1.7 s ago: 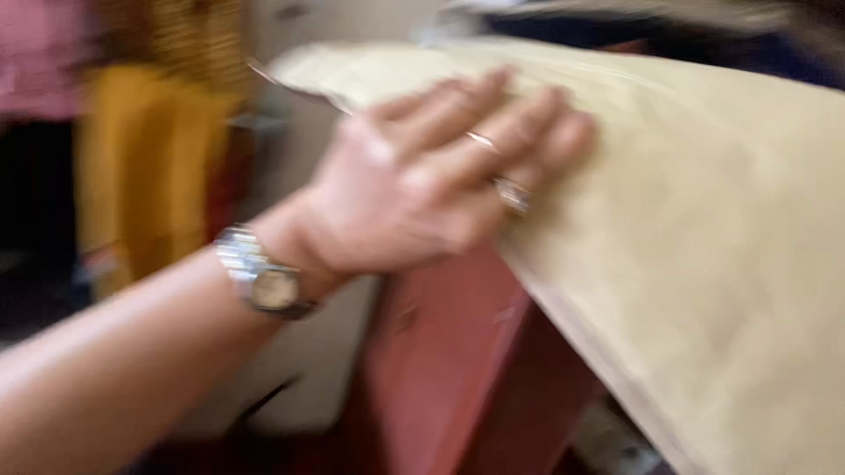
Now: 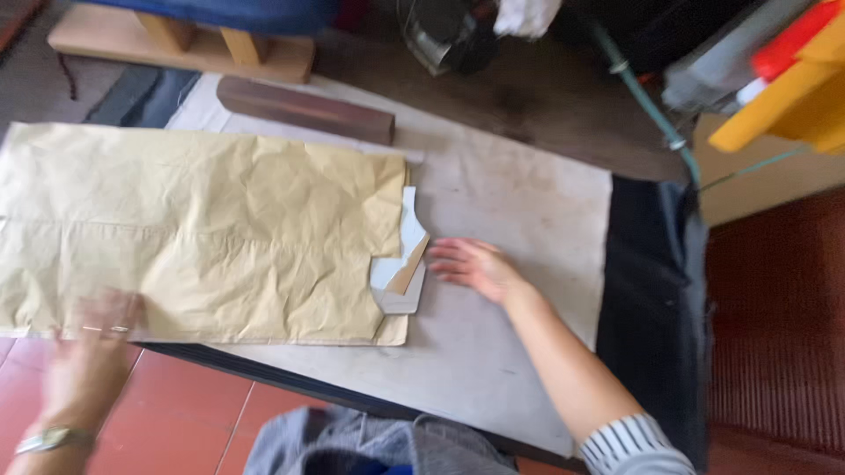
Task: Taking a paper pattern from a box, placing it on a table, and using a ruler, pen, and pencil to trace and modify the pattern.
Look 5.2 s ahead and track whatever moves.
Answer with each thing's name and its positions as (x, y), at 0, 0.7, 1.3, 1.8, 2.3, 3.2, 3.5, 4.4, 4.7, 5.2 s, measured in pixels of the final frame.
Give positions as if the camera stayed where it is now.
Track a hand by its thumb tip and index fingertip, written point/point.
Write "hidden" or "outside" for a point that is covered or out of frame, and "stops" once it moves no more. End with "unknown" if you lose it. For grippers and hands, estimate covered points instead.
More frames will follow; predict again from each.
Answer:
large tan paper envelope: (198, 232) (158, 233) stops
stack of paper pattern pieces: (403, 257) (395, 245) (358, 224) (334, 215) (333, 210) (336, 213) (336, 214) (335, 209) (334, 211) (342, 211)
left hand: (117, 351)/(135, 297) (340, 294)/(351, 268) (338, 264)/(341, 262) (326, 252)/(329, 255) (310, 237)/(316, 243) (306, 236)/(314, 237) (307, 235)/(315, 237) (309, 240)/(316, 242) stops
right hand: (453, 242)/(437, 245) (422, 236)/(411, 217) (363, 205)/(363, 197) (341, 187)/(359, 181) (336, 181)/(362, 177) (341, 175)/(369, 181) (342, 171)/(367, 183) (346, 162)/(345, 163) (341, 167)/(346, 172) (340, 150)/(340, 147)

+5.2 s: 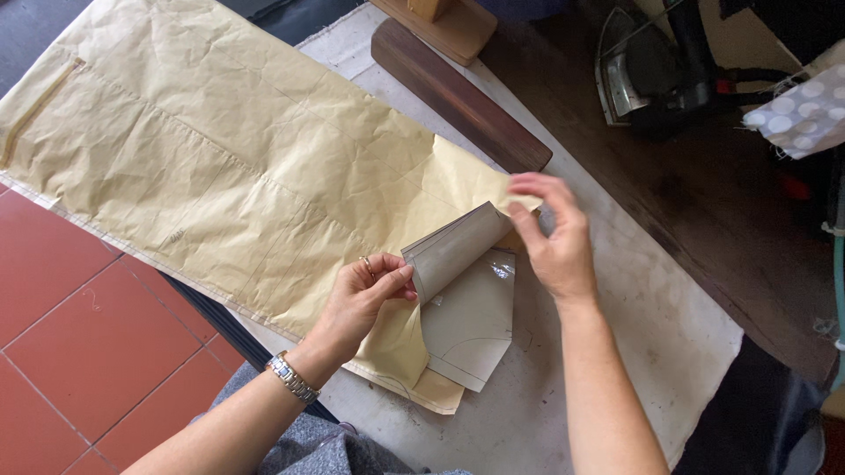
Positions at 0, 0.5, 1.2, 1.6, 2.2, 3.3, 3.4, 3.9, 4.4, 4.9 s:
right hand: (512, 197)/(508, 188) (508, 270)/(540, 224) (464, 291)/(480, 241) stops

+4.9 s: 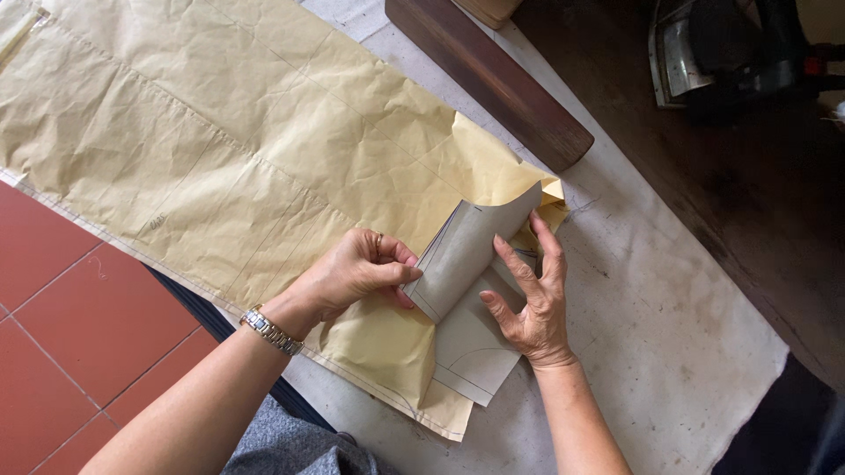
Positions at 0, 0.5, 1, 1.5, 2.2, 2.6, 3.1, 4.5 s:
left hand: (416, 281)/(420, 275) (412, 292)/(420, 279) (406, 308)/(415, 289) (406, 306)/(414, 284) (414, 314)/(413, 306) (412, 309)/(412, 308) (421, 280)/(418, 281) (414, 281)/(420, 286)

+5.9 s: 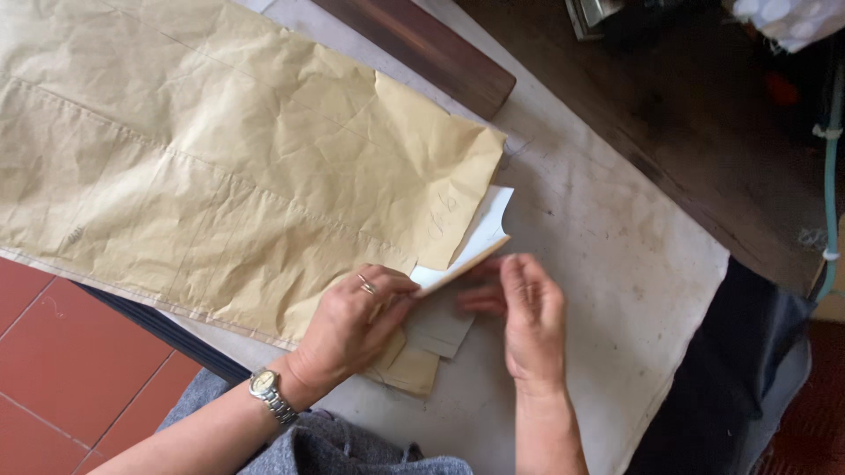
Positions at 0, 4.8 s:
left hand: (407, 302)/(414, 293) outside
right hand: (511, 259)/(490, 265) outside

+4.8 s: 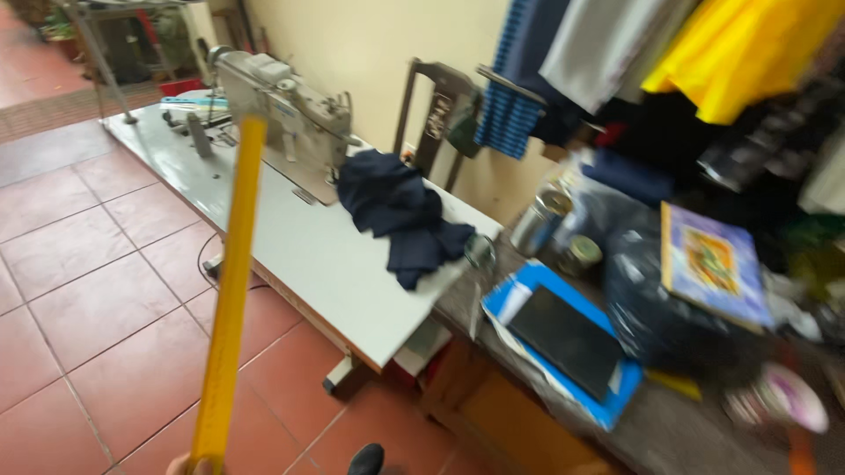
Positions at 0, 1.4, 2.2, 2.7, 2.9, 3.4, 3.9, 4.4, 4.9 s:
yellow ruler: (230, 301) outside outside outside outside outside outside outside outside
left hand: (211, 442)/(228, 449) outside outside outside outside outside outside outside outside

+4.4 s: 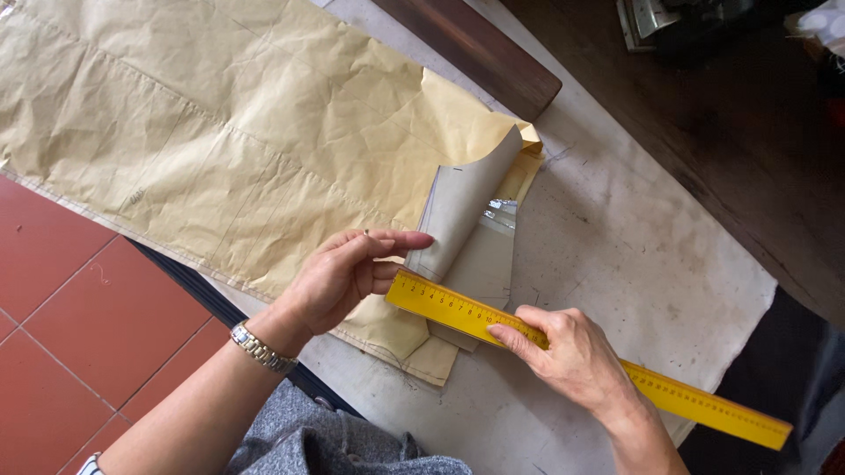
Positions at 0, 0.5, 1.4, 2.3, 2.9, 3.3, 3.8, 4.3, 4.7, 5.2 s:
yellow ruler: (588, 360) (598, 386) (604, 387) (603, 386) (605, 386) (605, 387) (646, 333) (654, 336) stops
left hand: (391, 244)/(421, 245) (404, 280)/(430, 245) (409, 288)/(433, 249) (408, 286)/(435, 249) (409, 284)/(434, 249) (411, 284)/(435, 249) (407, 263)/(427, 238) (381, 252)/(394, 237) (367, 251)/(383, 241) (368, 249)/(385, 239)
right hand: (494, 329)/(547, 347) (499, 342)/(549, 363) (508, 343)/(558, 367) (508, 342)/(554, 367) (510, 342)/(555, 367) (513, 343)/(558, 368) (606, 257)/(603, 291) (575, 254)/(577, 248) (507, 265)/(509, 256) (514, 266)/(517, 258)

